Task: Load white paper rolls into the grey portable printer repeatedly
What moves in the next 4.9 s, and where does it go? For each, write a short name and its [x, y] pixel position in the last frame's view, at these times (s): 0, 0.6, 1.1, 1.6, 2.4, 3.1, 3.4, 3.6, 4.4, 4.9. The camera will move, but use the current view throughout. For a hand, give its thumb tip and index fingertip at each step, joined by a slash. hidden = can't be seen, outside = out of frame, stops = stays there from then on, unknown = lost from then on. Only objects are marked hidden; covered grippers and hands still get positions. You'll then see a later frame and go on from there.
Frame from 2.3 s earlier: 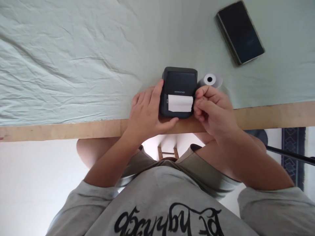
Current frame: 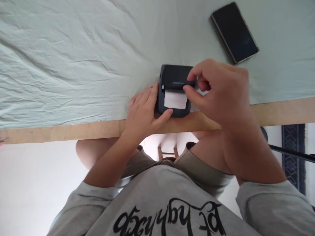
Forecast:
white paper roll with wide core: [176, 99] [173, 87] [174, 87] [176, 84] [253, 52] [224, 62] [225, 62] [229, 61] stops
right hand: [186, 87]/[187, 83] [179, 79]/[177, 79] [181, 83]/[175, 80] [182, 85]/[177, 71] [239, 53]/[248, 54] [216, 74]/[224, 49] [217, 75]/[225, 46] [231, 77]/[242, 40] [199, 93]/[198, 77] [195, 92]/[195, 81]

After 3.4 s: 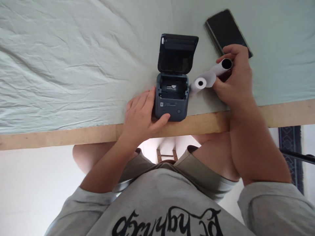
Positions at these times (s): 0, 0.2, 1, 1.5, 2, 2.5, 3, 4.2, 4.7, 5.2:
white paper roll with narrow core: [198, 85] [198, 85] [197, 86] [196, 87] [196, 88] [197, 89] [197, 88] [209, 78] [179, 79] [176, 78]
right hand: [213, 79]/[220, 51] [226, 81]/[236, 46] [196, 97]/[194, 81] [191, 96]/[191, 85] [193, 98]/[190, 86] [193, 97]/[190, 87] [192, 96]/[189, 84] [199, 85]/[205, 58] [171, 89]/[173, 75] [174, 87]/[173, 83]

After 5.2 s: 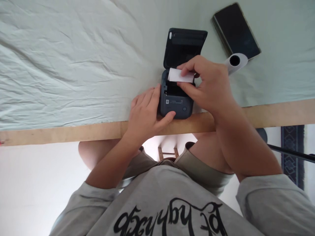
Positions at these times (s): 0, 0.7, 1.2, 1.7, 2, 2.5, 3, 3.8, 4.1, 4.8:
white paper roll with narrow core: [181, 75] [177, 89] [177, 89] [177, 91] [178, 91] [179, 104] stops
left hand: [174, 111]/[160, 86] [173, 111]/[160, 86] [173, 110]/[162, 86] [172, 106]/[162, 86] [172, 106]/[162, 86] [171, 108]/[162, 86] [170, 108]/[162, 86] [174, 113]/[169, 86] stops
right hand: [179, 84]/[179, 80] [181, 95]/[182, 99] [178, 111]/[181, 118] [177, 114]/[182, 121] [178, 116]/[182, 122] [191, 86]/[194, 73] [206, 75]/[207, 70] [181, 87]/[179, 74] [181, 90]/[178, 74] [181, 81]/[183, 80]

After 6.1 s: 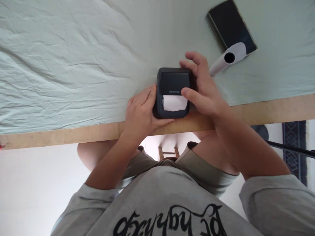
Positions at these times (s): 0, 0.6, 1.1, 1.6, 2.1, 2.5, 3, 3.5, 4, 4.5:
white paper roll with wide core: [224, 62] [224, 62] [224, 62] [224, 62] [224, 62] [224, 62] [224, 62] [224, 62] [205, 73] [207, 74]
white paper roll with narrow core: [175, 103] [175, 103] [175, 103] [173, 88] [175, 82] [229, 73] [270, 63] [265, 66] [259, 70] [259, 70]
left hand: [175, 119]/[161, 85] [171, 112]/[160, 86] [166, 109]/[157, 86] [167, 109]/[157, 87] [162, 111]/[158, 86] [162, 110]/[158, 87] [163, 110]/[158, 86] stops
right hand: [177, 92]/[180, 59] [177, 96]/[178, 69] [182, 52]/[202, 62] [174, 90]/[175, 83] [183, 89]/[186, 78] [227, 83]/[235, 60] [243, 72]/[268, 59] [225, 72]/[238, 55] [203, 83]/[203, 64] [193, 84]/[207, 58]

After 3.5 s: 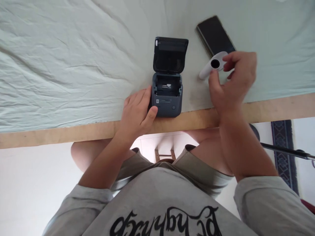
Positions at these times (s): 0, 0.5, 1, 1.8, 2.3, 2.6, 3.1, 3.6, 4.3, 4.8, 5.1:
white paper roll with wide core: [211, 67] [195, 77] [198, 78] [194, 79] [193, 80] [196, 79] [197, 78] [172, 81] [167, 91] [168, 92] [168, 103]
white paper roll with narrow core: [248, 72] [241, 75] stops
right hand: [214, 77]/[222, 62] [195, 86]/[193, 69] [187, 87]/[198, 64] [187, 88]/[188, 78] [186, 88]/[189, 77] [191, 87]/[190, 74] [191, 87]/[189, 69] [172, 88]/[169, 81] [170, 97]/[171, 100] [170, 109]/[171, 111] [182, 82]/[180, 81]

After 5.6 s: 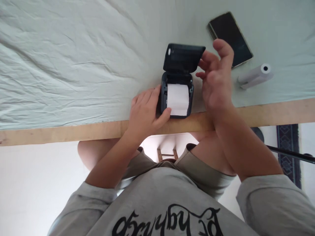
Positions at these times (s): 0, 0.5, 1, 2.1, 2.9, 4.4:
white paper roll with wide core: [178, 93] [178, 93] [178, 93] [178, 93] [178, 93] [181, 84]
left hand: [169, 108]/[163, 88] [169, 108]/[161, 84] [175, 115]/[171, 89] [178, 120]/[161, 87] [177, 116]/[163, 86] [172, 111]/[160, 86]
right hand: [208, 71]/[211, 45] [184, 85]/[184, 71] [179, 90]/[175, 74] [187, 87]/[182, 72] [192, 89]/[187, 67] [182, 87]/[179, 79]

